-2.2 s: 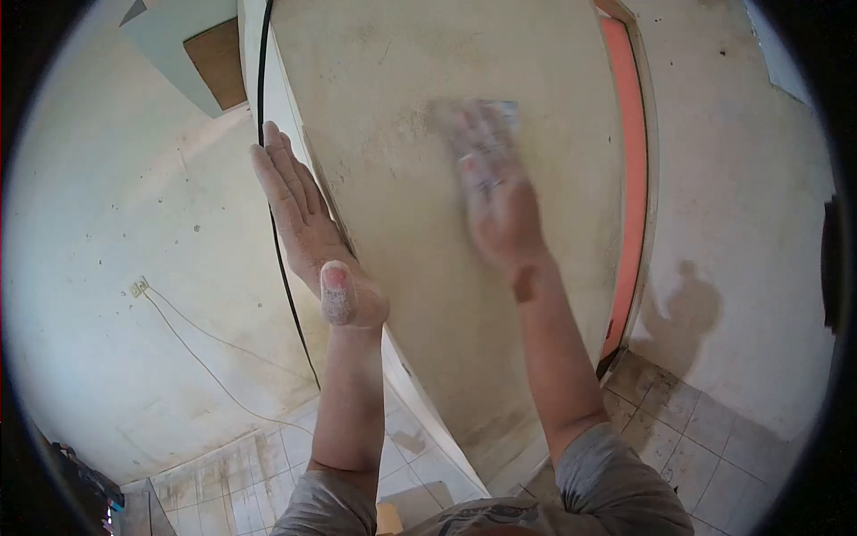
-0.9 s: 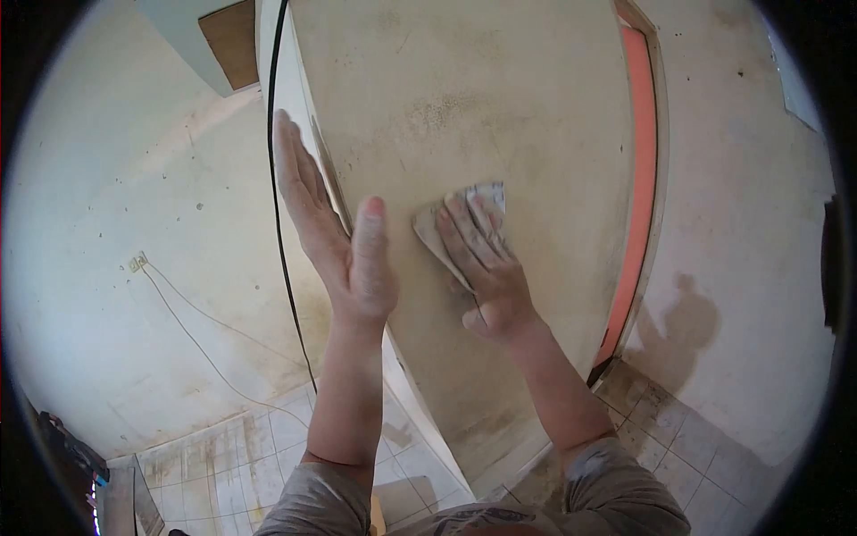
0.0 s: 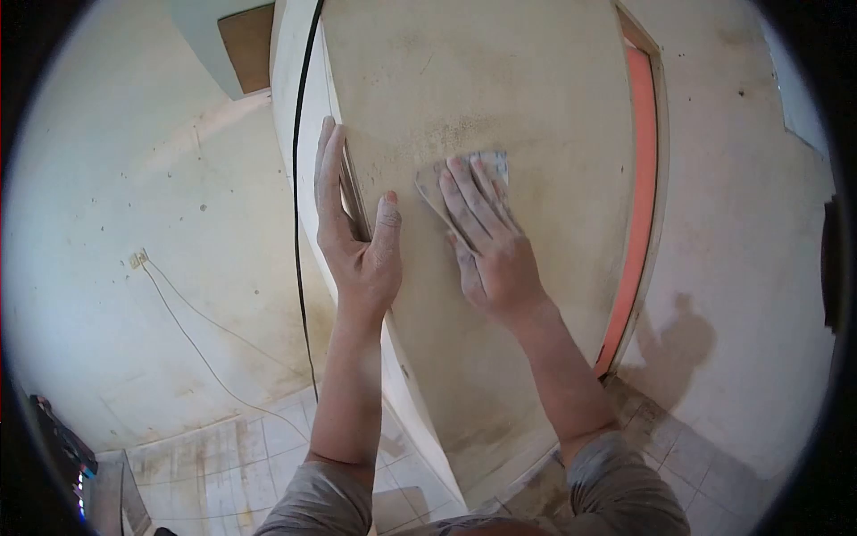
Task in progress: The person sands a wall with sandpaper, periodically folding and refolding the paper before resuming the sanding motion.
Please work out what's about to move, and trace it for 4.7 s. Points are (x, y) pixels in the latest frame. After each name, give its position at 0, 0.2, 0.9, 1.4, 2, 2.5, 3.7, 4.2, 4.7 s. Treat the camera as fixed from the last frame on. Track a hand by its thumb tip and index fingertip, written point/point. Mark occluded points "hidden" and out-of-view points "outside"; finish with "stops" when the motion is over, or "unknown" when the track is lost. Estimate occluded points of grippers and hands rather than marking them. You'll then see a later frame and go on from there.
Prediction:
folded sandpaper sheet: (465, 188) (452, 114) (474, 179) (480, 244) (446, 124) (447, 185) (464, 193) (488, 190) (489, 139)
left hand: (391, 192)/(340, 131) (390, 196)/(341, 132) (387, 195)/(344, 135) (393, 191)/(344, 137) (334, 235)/(332, 135) (319, 242)/(306, 137) (350, 222)/(321, 152) (371, 210)/(316, 151) (377, 202)/(325, 156)
right hand: (459, 231)/(444, 174) (439, 160)/(434, 99) (457, 221)/(454, 162) (465, 281)/(459, 232) (434, 164)/(424, 111) (431, 222)/(423, 166) (451, 228)/(445, 181) (480, 229)/(466, 183) (479, 179)/(472, 127)

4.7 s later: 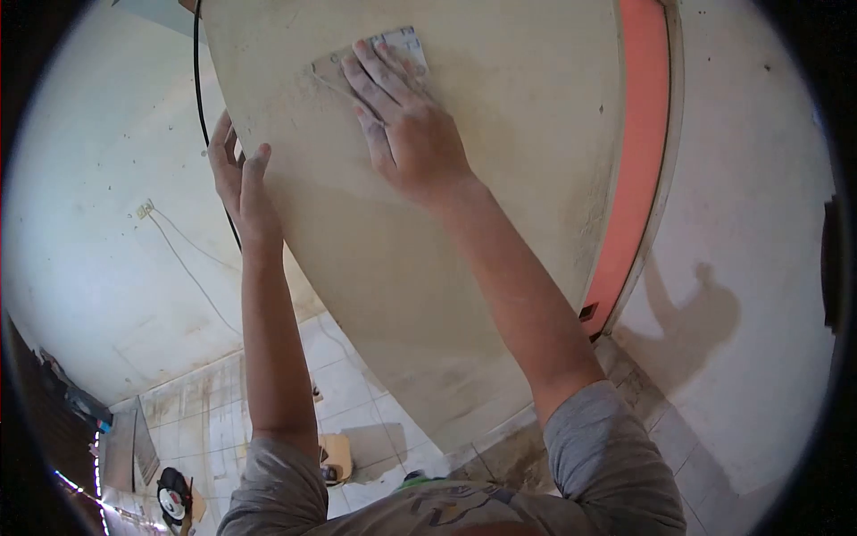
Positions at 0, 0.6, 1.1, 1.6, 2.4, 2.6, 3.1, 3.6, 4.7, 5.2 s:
folded sandpaper sheet: (372, 70) (353, 43) (349, 108) (378, 208) (357, 73) (364, 61) (376, 35) (451, 224) (378, 62) (400, 238)
left hand: (262, 145)/(231, 111) (258, 160)/(231, 111) (263, 157)/(236, 113) (296, 216)/(242, 161) (280, 152)/(225, 104) (248, 153)/(225, 103) (239, 162)/(231, 109) (245, 156)/(225, 108) (229, 170)/(216, 127) (216, 197)/(220, 132)
right hand: (363, 111)/(352, 61) (333, 81)/(322, 22) (343, 150)/(329, 96) (364, 238)/(364, 198) (342, 112)/(338, 67) (349, 95)/(344, 54) (361, 77)/(359, 35) (438, 249)/(436, 208) (366, 94)/(364, 53) (384, 266)/(382, 224)

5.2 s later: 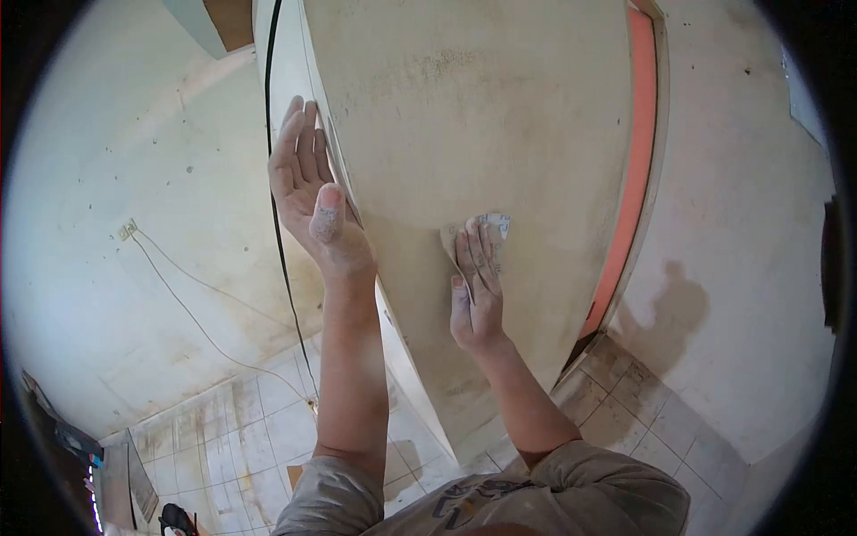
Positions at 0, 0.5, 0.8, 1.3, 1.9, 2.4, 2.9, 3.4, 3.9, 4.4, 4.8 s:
folded sandpaper sheet: (475, 243) (478, 113) (494, 241) (483, 181) (464, 142) (457, 47) (456, 47) (457, 142) (433, 27) outside (434, 134)
left hand: (327, 180)/(293, 111) (348, 232)/(298, 135) (355, 272)/(308, 154) (405, 159)/(315, 99) (368, 79)/(308, 36) (341, 89)/(308, 46) (354, 86)/(301, 46) (359, 84)/(307, 43) (357, 105)/(308, 53) (334, 108)/(311, 54) (329, 111)/(313, 58)
right hand: (456, 272)/(458, 228) (468, 149)/(451, 107) (482, 273)/(477, 230) (466, 218)/(465, 169) (448, 185)/(441, 135) (441, 81)/(433, 30) (433, 86)/(429, 34) (440, 173)/(435, 118) (417, 65)/(410, 11) (376, 25)/outside (424, 180)/(417, 122)

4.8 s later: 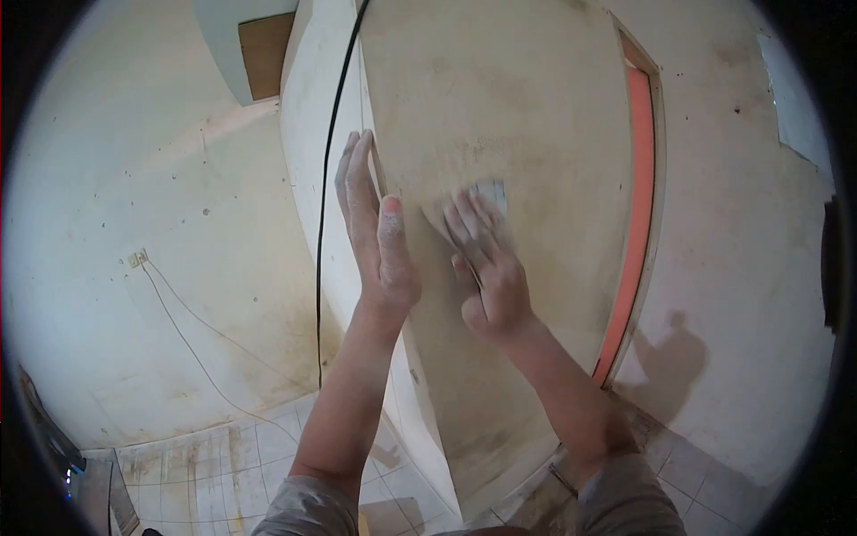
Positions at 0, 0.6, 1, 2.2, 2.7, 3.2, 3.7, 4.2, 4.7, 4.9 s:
folded sandpaper sheet: (467, 216) (470, 105) (499, 236) (502, 84) (523, 133) (536, 208) (530, 282) (522, 336) (582, 390) (583, 397)
left hand: (388, 195)/(366, 138) (426, 220)/(364, 147) (410, 291)/(360, 152) (443, 246)/(357, 155) (445, 243)/(363, 154) (479, 235)/(376, 159) (443, 247)/(369, 167) (451, 325)/(361, 248) (571, 410)/(572, 397) (577, 409)/(578, 397)
right hand: (456, 257)/(453, 205) (457, 142)/(445, 102) (488, 272)/(484, 227) (490, 103)/(480, 72) (512, 149)/(504, 118) (518, 237)/(516, 196) (471, 110)/(472, 98) (519, 365)/(514, 334) (591, 398)/(592, 384) (588, 411)/(595, 393)

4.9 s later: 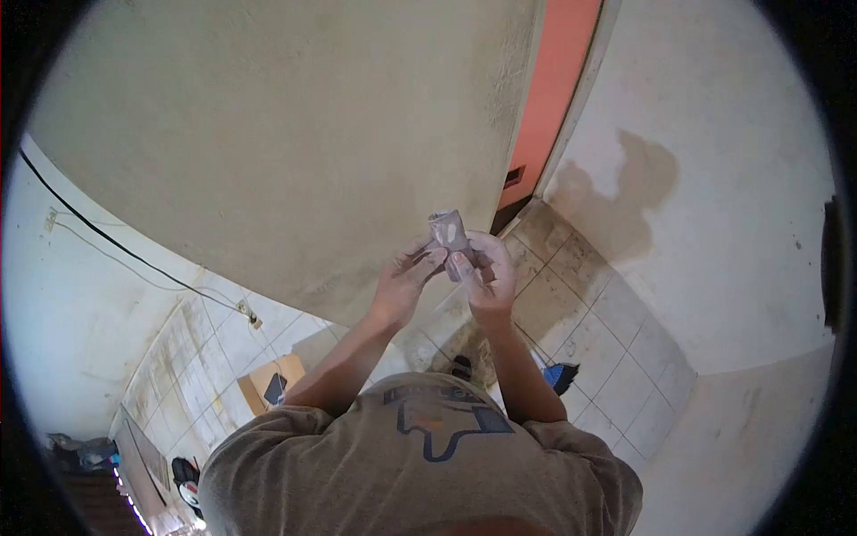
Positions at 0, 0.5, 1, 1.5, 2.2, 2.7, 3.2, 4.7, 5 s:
folded sandpaper sheet: (450, 236) (438, 244) (439, 259) (405, 262) (413, 278) (447, 270) (373, 230) (120, 75) (137, 70)
left hand: (439, 253)/(446, 234) (431, 245)/(429, 238) (428, 256)/(427, 253) (397, 266)/(393, 250) (400, 276)/(411, 274) (438, 264)/(454, 264) (371, 220)/(384, 232) (73, 188)/(47, 150) (69, 192)/(49, 147)
right hand: (456, 257)/(469, 232) (450, 274)/(462, 235) (456, 277)/(481, 225) (426, 284)/(429, 267) (433, 283)/(437, 255) (452, 278)/(472, 228) (389, 275)/(369, 218) (153, 123)/(104, 79) (194, 151)/(120, 100)

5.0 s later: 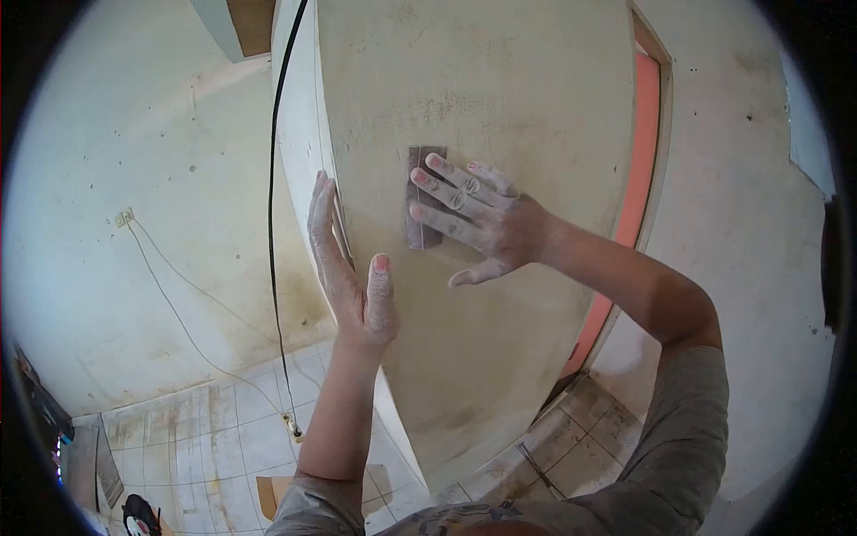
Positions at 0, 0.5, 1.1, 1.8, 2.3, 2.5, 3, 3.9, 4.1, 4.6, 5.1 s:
folded sandpaper sheet: (427, 197) (525, 30) (449, 122) (432, 111) (376, 170) (361, 100) (335, 158) (421, 20) (403, 57) (509, 66) (448, 33)
left hand: (383, 251)/(327, 185) (380, 251)/(325, 184) (402, 250)/(327, 185) (388, 254)/(327, 186) (389, 256)/(319, 189) (360, 269)/(300, 193) (331, 285)/(280, 209) (379, 269)/(338, 195) (390, 268)/(334, 199) (388, 283)/(329, 218) (391, 224)/(325, 163)
right hand: (447, 281)/(411, 210) (527, 95)/(523, 34) (475, 192)/(445, 135) (464, 187)/(431, 116) (430, 264)/(367, 187) (415, 183)/(352, 110) (404, 240)/(329, 174) (434, 97)/(418, 26) (417, 136)/(393, 59) (489, 71)/(485, 17) (474, 89)/(451, 31)

